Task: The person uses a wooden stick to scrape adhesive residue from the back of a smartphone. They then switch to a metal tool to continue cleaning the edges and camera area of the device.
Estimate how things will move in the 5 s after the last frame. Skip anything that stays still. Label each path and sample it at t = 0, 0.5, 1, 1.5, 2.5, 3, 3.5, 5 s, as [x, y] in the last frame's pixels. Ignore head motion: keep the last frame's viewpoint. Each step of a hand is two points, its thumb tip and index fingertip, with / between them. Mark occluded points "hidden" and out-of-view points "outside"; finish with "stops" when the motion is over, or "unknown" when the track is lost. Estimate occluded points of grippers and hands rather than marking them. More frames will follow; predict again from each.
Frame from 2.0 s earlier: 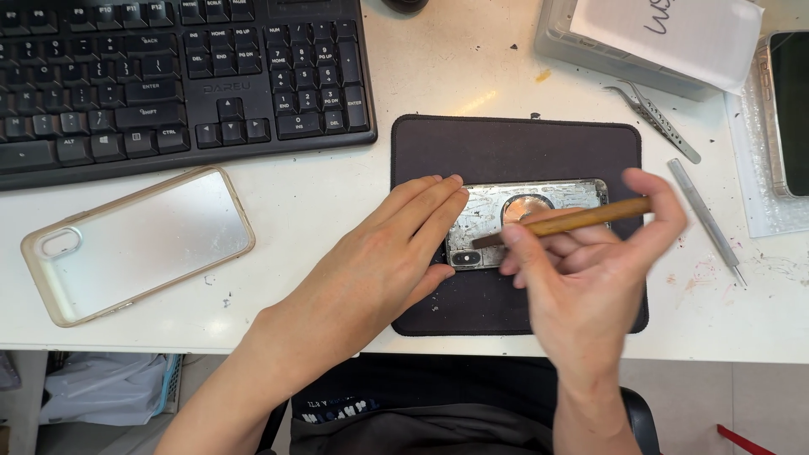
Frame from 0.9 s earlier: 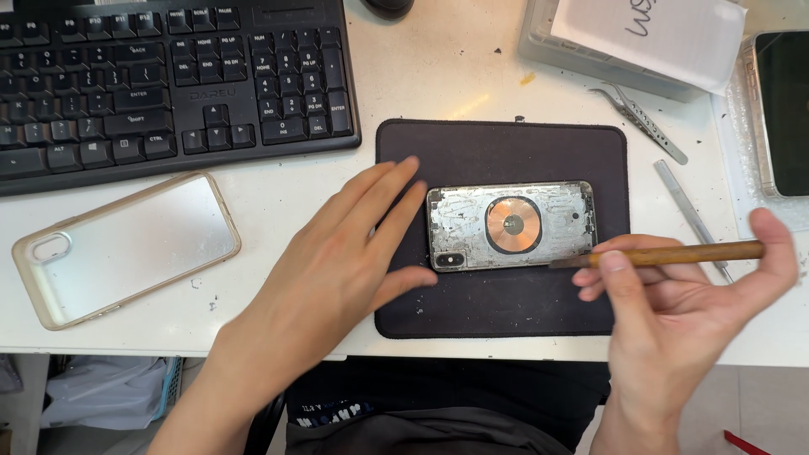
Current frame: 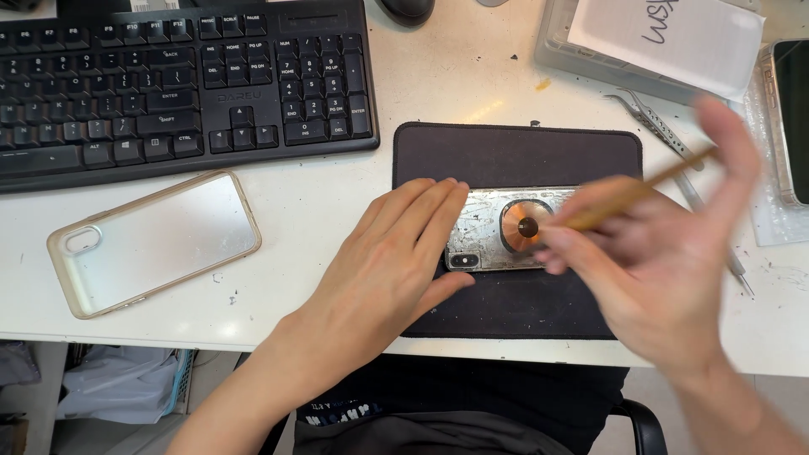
smartphone with exposed back and copper coil: [526, 229] [526, 229] [526, 229] [526, 229] [514, 211] [520, 218] [510, 214] [510, 214]
wooden scraping stick: [622, 200] [493, 164] [488, 169] [474, 166] [659, 243] stops
silver metal craft knife: [712, 230] [712, 230] [712, 230] [712, 230] [712, 230] [731, 215] [700, 262] [659, 259]
left hand: [466, 286]/[459, 190] [455, 276]/[436, 167] [458, 277]/[436, 173] [461, 277]/[433, 166] [552, 282]/[502, 171] [480, 283]/[553, 230] [495, 285]/[555, 227] [494, 289]/[546, 240]
right hand: [568, 224]/[701, 111] [470, 199]/[509, 83] [461, 202]/[494, 84] [453, 190]/[464, 69] [703, 244]/[722, 217] [731, 220]/[745, 221] [714, 262]/[691, 253] [601, 263]/[718, 215]

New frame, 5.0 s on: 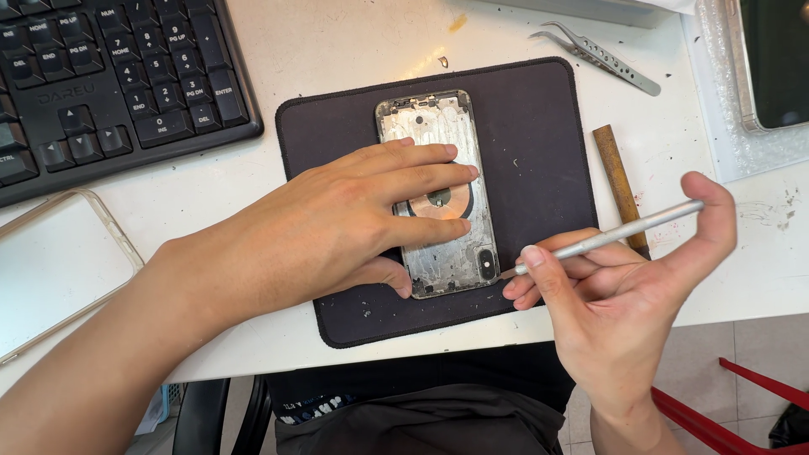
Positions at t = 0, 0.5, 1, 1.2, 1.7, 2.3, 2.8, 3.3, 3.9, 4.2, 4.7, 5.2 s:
silver metal craft knife: [604, 239] [601, 244] [606, 250] [599, 255] [592, 252] [604, 259] [604, 257] [606, 259] [588, 253] [586, 253] [575, 250] [564, 255]
right hand: [541, 246]/[675, 177] [543, 252]/[673, 186] [548, 247]/[684, 191] [540, 254]/[676, 197] [533, 247]/[670, 186] [544, 255]/[686, 205] [546, 250]/[683, 198] [545, 255]/[679, 205] [532, 255]/[662, 197] [530, 256]/[659, 194] [516, 258]/[636, 195] [506, 265]/[629, 200]

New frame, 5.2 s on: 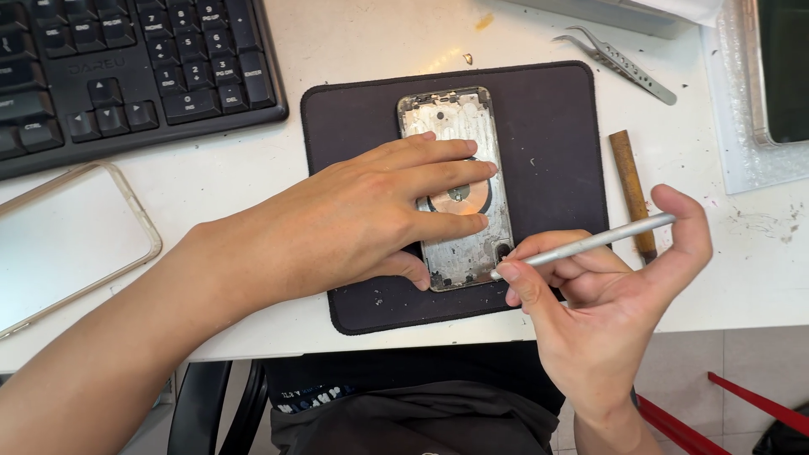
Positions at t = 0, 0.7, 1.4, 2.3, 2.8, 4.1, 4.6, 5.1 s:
smartphone with exposed back and copper coil: [456, 188] [456, 188] [456, 188] [456, 188] [456, 188] [446, 199] [430, 229] [438, 234]
silver metal craft knife: [580, 246] [566, 255] [541, 249] [545, 262] [560, 262] [715, 226] [659, 217] [649, 207]
left hand: [425, 290]/[484, 228] [417, 294]/[476, 234] [416, 294]/[475, 233] [416, 299]/[475, 235] [419, 295]/[477, 234] [424, 257]/[457, 154] [452, 293]/[474, 178] [466, 297]/[473, 189]
right hand: [520, 257]/[643, 196] [504, 259]/[630, 197] [489, 265]/[607, 197] [483, 267]/[606, 209] [501, 264]/[624, 208] [656, 227]/outside [603, 214]/[783, 162] [591, 208]/[730, 159]

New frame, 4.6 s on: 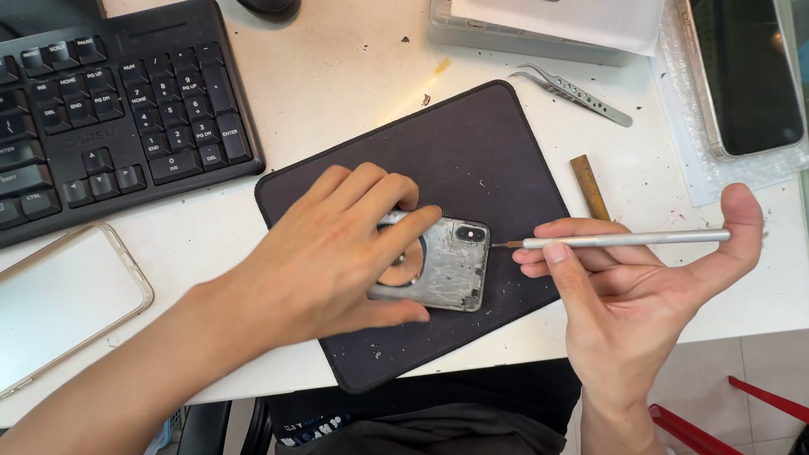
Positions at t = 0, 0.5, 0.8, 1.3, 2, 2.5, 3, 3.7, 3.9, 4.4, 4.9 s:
silver metal craft knife: [612, 240] [600, 231] [597, 230] [592, 230] [589, 240] [589, 247] [598, 259] stops
left hand: [420, 321]/[433, 212] [436, 324]/[435, 221] [436, 326]/[436, 221] [436, 328]/[434, 222] [435, 328]/[434, 223] [439, 326]/[434, 222] [449, 326]/[436, 215] [505, 154]/[508, 63] [509, 156]/[511, 60] [492, 173]/[512, 44] [469, 175]/[511, 28]
right hand: [560, 238]/[719, 185] [550, 232]/[666, 185] [544, 231]/[654, 186] [541, 234]/[641, 193] [538, 237]/[637, 221] [546, 242]/[640, 234] [594, 255]/[649, 235] [588, 258]/[661, 216] [587, 260]/[660, 218] stops

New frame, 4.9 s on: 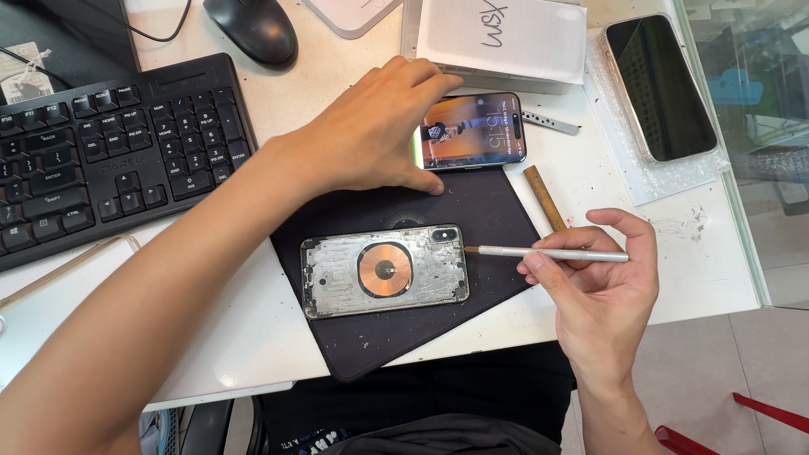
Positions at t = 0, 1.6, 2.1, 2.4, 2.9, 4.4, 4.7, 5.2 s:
silver metal craft knife: [547, 253] [545, 251] [534, 240] [532, 240] [527, 243] [518, 255] [514, 261] [496, 265]
smartphone with photo lock screen: [449, 133] [485, 25] [476, 18] stops
left hand: [434, 191]/[452, 77] [462, 122]/[468, 32] [379, 321]/[382, 230] [380, 317]/[388, 228] [381, 317]/[390, 226] [375, 318]/[382, 230] [374, 320]/[381, 230] [373, 319]/[374, 222]
right hand: [534, 256]/[590, 213] [539, 250]/[601, 201] [527, 240]/[574, 202] [526, 239]/[562, 228] [520, 240]/[550, 236] [518, 254]/[547, 254] [517, 257]/[543, 259] [498, 263]/[525, 264]

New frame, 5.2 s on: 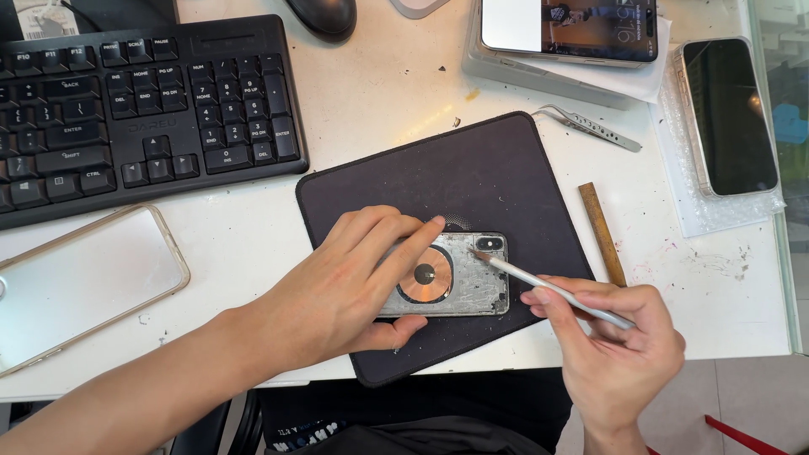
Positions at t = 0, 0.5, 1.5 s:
smartphone with exposed back and copper coil: [425, 274] [427, 281] [401, 370]
silver metal craft knife: [555, 289] [593, 288] [595, 261]
left hand: [417, 330]/[435, 228] [410, 337]/[413, 234] outside/[395, 334]
right hand: [554, 286]/[586, 292] [593, 289]/[604, 267] [580, 295]/[577, 285]

